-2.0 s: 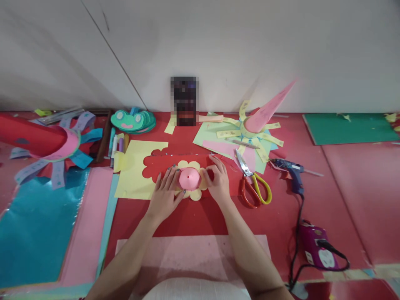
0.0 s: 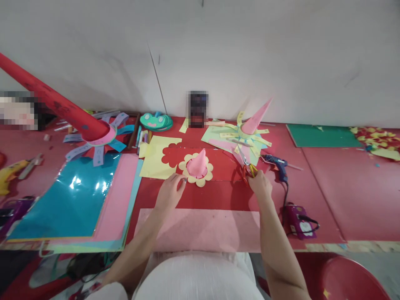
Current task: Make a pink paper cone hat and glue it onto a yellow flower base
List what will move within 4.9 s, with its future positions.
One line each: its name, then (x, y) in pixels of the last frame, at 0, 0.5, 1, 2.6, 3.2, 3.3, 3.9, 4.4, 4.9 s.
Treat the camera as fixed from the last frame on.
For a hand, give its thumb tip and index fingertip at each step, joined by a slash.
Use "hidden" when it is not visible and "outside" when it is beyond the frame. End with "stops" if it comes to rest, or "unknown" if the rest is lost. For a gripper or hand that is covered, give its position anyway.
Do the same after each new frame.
pink paper cone: (199, 164) (199, 162) (198, 161) (183, 156) stops
yellow paper flower ring: (200, 181) (200, 181) (200, 181) (215, 171) (208, 170) (207, 169) (210, 169) (208, 171) (208, 176)
scissors with red and yellow handles: (247, 166) (235, 180) (216, 154) hidden (235, 158) (237, 156) (231, 157) (227, 158) (223, 159)
left hand: (184, 179)/(187, 180) (202, 169)/(195, 151) (199, 168)/(197, 156) (218, 174)/(214, 154) (203, 159)/(198, 163) (201, 158)/(197, 162) (204, 157)/(208, 159) (209, 157)/(212, 163) (210, 158)/(211, 164)
right hand: (248, 175)/(252, 175) (225, 184)/(231, 189) (208, 158)/(216, 160) unknown

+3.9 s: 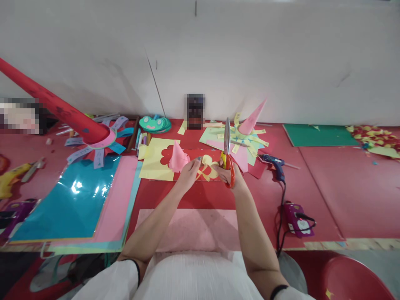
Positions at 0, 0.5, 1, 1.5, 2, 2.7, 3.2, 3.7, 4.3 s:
yellow paper flower ring: (207, 169) (205, 171) (205, 175) (205, 164) (212, 178) (213, 183) (208, 144) (206, 137) (208, 141)
scissors with red and yellow handles: (227, 157) (223, 157) (219, 158) (219, 160) (220, 165) (217, 168) (231, 160) (221, 169) (209, 181)
left hand: (200, 158)/(206, 160) (205, 156)/(209, 163) (206, 158)/(208, 164) (206, 157)/(200, 160) (206, 167)/(204, 166) (208, 172)/(202, 177) (196, 146)/(193, 155) (196, 144)/(196, 153) (200, 149)/(201, 157)
right hand: (210, 166)/(222, 164) (207, 165)/(219, 164) (204, 168)/(216, 167) (204, 170)/(215, 169) (212, 178)/(222, 171) (212, 180)/(220, 174) (222, 166)/(221, 170) unknown

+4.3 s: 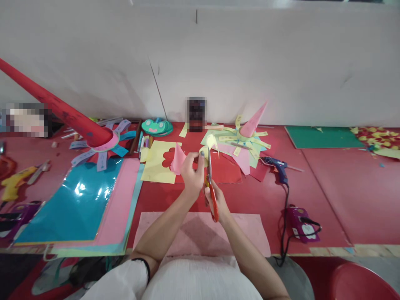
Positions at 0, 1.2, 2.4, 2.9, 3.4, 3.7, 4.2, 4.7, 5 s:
yellow paper flower ring: (209, 143) (213, 143) (213, 143) (214, 143) (213, 146) (212, 147) (209, 145) (207, 148) (202, 152)
scissors with red and yellow handles: (211, 183) (212, 186) (212, 186) (212, 186) (212, 184) (211, 184) (213, 185) (213, 184) (220, 179)
right hand: (203, 187)/(205, 191) (205, 188)/(203, 192) (205, 189)/(203, 194) (205, 189)/(205, 194) (203, 190)/(209, 195) (202, 191)/(209, 196) (206, 190)/(211, 196) (207, 189)/(210, 195) (213, 181)/(216, 190)

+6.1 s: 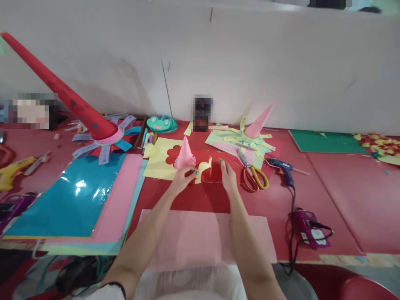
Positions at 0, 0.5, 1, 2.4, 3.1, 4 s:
yellow paper flower ring: (202, 167) (204, 166) (203, 167) (199, 165) (201, 184) (208, 181)
left hand: (199, 171)/(198, 172) (196, 170)/(197, 166) (194, 167)/(192, 163) (196, 165)/(195, 159) (196, 171)/(194, 165) (192, 160)/(178, 146)
right hand: (223, 160)/(218, 158) (212, 167)/(211, 168) (215, 169)/(216, 163) (204, 179)/(199, 180) (196, 184)/(195, 186) (215, 176)/(214, 178)

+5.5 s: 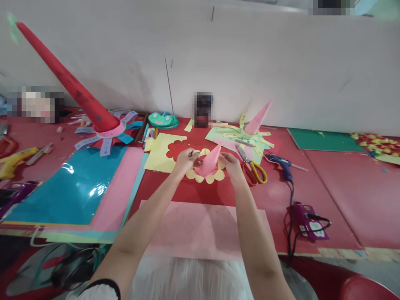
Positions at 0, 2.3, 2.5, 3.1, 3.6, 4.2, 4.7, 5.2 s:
left hand: (199, 152)/(197, 156) (210, 177)/(211, 158) (213, 179)/(211, 155) (207, 172)/(207, 158) (207, 171)/(206, 157) (209, 175)/(206, 157) (206, 176)/(207, 156) (204, 170)/(204, 154)

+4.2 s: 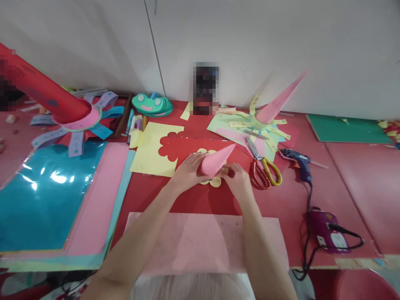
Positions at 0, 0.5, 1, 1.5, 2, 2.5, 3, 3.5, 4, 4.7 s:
pink paper cone: (216, 162) (215, 162) (214, 155) (212, 153) stops
yellow paper flower ring: (214, 179) (215, 178) (213, 174) (211, 171) (204, 170) stops
left hand: (212, 178)/(208, 155) (208, 178)/(209, 154) (206, 171)/(206, 151) (204, 168)/(203, 149) (193, 163)/(198, 152) (188, 161)/(191, 149) (190, 159)/(188, 150) (190, 159)/(188, 151) (191, 155)/(192, 158) (193, 161)/(192, 155)
right hand: (223, 170)/(221, 169) (223, 170)/(220, 159) (212, 168)/(219, 155) (215, 168)/(219, 168) (210, 168)/(214, 172) (211, 169)/(215, 170) (211, 169)/(213, 172) (211, 173)/(200, 173) (210, 172)/(201, 173) (210, 172)/(208, 174)

